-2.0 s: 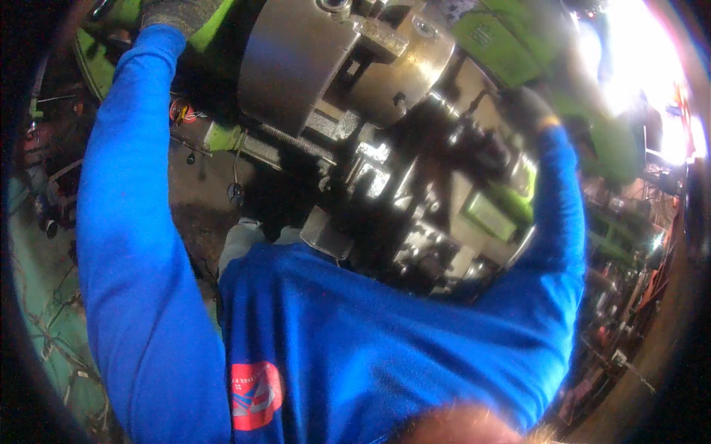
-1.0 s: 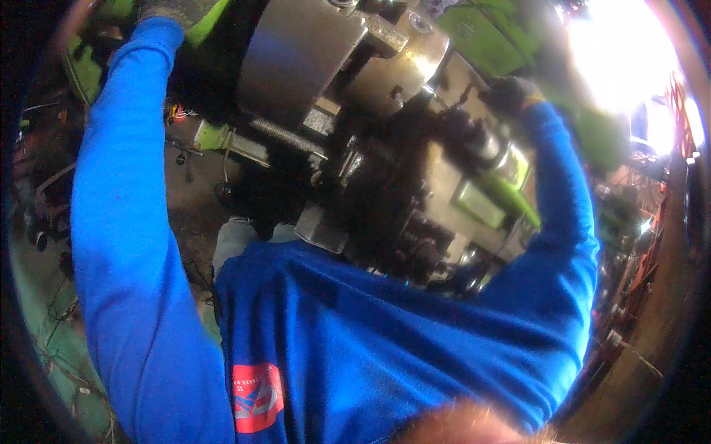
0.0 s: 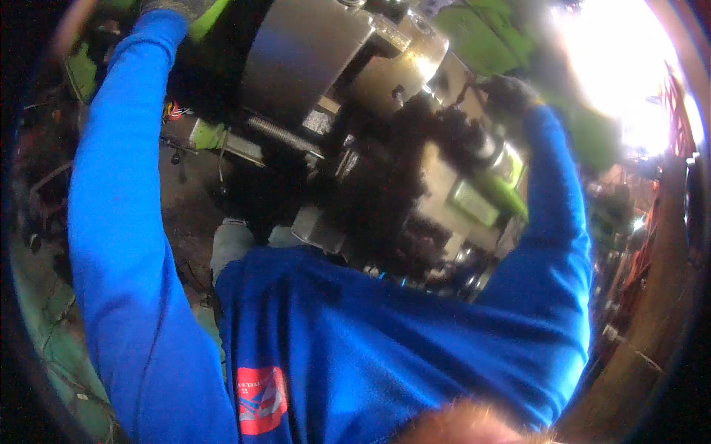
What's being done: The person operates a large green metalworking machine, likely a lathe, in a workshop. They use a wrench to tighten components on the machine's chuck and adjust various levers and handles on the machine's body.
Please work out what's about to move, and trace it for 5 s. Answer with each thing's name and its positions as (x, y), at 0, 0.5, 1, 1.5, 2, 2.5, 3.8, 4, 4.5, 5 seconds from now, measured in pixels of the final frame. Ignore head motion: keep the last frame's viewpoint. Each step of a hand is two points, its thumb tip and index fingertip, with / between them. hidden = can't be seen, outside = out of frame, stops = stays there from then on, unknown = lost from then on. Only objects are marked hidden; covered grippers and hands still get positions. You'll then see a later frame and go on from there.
right hand: (479, 92)/(487, 90) (468, 99)/(470, 103) (492, 106)/(486, 96) (456, 169)/(444, 153) (451, 166)/(441, 147) (453, 162)/(448, 158) (446, 171)/(442, 156) (444, 170)/(437, 155) (449, 166)/(446, 161) (446, 164)/(447, 163)

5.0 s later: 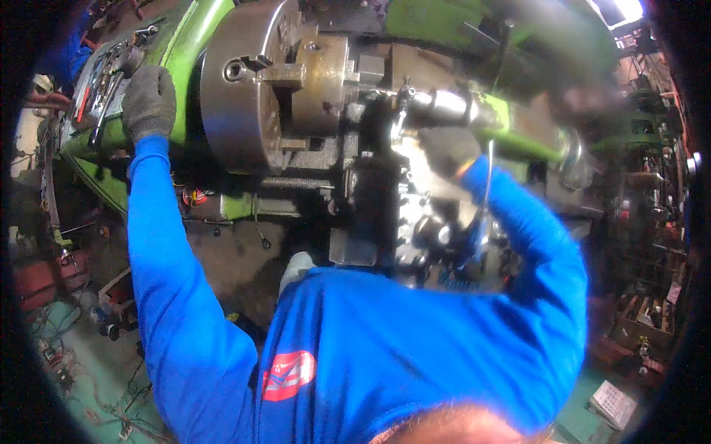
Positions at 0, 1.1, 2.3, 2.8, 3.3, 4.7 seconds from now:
green lathe tailstock: (518, 129) (518, 129) (528, 133) (531, 133) (534, 135) (525, 130)
steel T-handle wrench: (403, 104) (403, 104) (404, 96) (405, 94) hidden (410, 89)
left hand: (166, 72)/(162, 71) (168, 72)/(162, 72) (409, 118)/(397, 124) (404, 113)/(407, 119) (400, 120)/(400, 128) (417, 100)/(417, 94)
right hand: (429, 144)/(433, 143) (421, 142)/(416, 138) (498, 90)/(503, 96) (498, 92)/(503, 99) (495, 97)/(502, 104) (498, 91)/(503, 99)

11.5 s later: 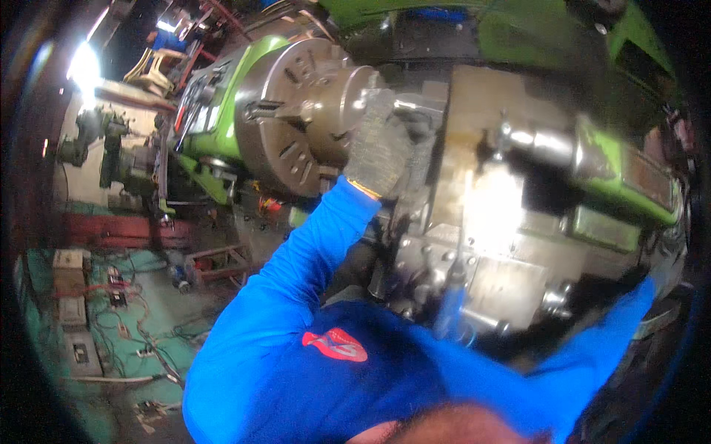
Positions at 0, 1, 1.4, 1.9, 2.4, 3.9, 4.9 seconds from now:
shiny cylindrical metal tool bit: (407, 105) (305, 251) (273, 249) (269, 248) (279, 253) (296, 256) (299, 252)
left hand: (396, 103)/(409, 99) (295, 237)/(312, 225) (253, 229)/(274, 225) (254, 232)/(269, 235) (271, 257)/(272, 241) (272, 228)/(290, 239) (275, 231)/(292, 239)
right hand: (678, 247)/(684, 252) (295, 282)/(307, 264) (276, 262)/(283, 244) (324, 290)/(345, 271) (432, 264)/(451, 241) (406, 270)/(426, 246) (414, 267)/(421, 244)

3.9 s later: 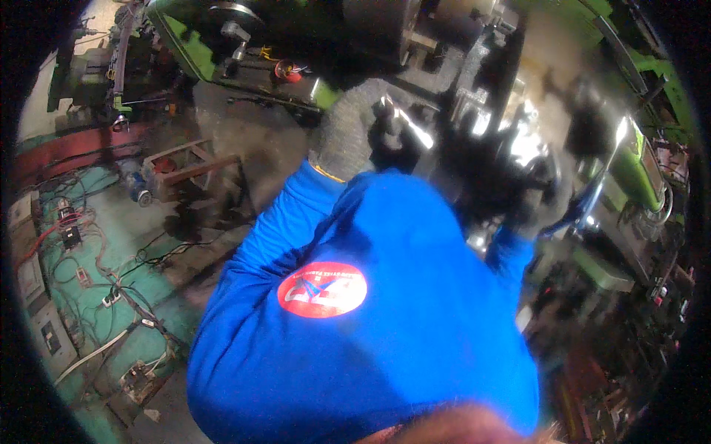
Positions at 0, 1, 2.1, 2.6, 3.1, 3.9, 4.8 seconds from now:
shiny cylindrical metal tool bit: (411, 125) (422, 120) (413, 126) (418, 124) (422, 120) (438, 113) (436, 112)
left hand: (378, 83)/(402, 102) (388, 87)/(407, 103) (388, 78)/(401, 103) (389, 90)/(402, 102) (397, 107)/(408, 104) (401, 103)/(414, 105) (402, 98)/(416, 103)

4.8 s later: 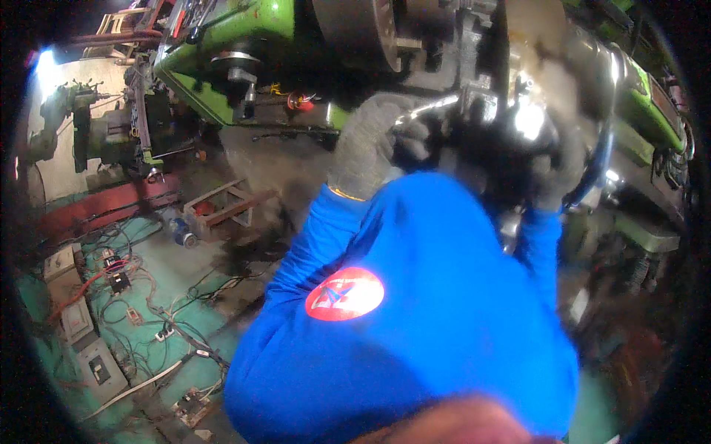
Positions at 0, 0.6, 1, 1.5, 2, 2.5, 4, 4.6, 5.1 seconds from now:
shiny cylindrical metal tool bit: (429, 108) (429, 103) (425, 104) (426, 105) (430, 111) (437, 117) (463, 121) (469, 126) (459, 134)
left hand: (392, 104)/(410, 104) (390, 98)/(411, 98) (387, 97)/(411, 99) (395, 99)/(416, 102) (392, 100)/(418, 105) (399, 99)/(422, 110) (430, 125)/(440, 119) (433, 130)/(441, 124) (416, 119)/(440, 126)
right hand: (545, 132)/(552, 109) (542, 138)/(551, 111) (544, 141)/(551, 110) (544, 138)/(551, 108) (543, 141)/(551, 109) (543, 142)/(550, 108) (546, 136)/(552, 108) (544, 133)/(554, 108) (499, 146)/(494, 115)

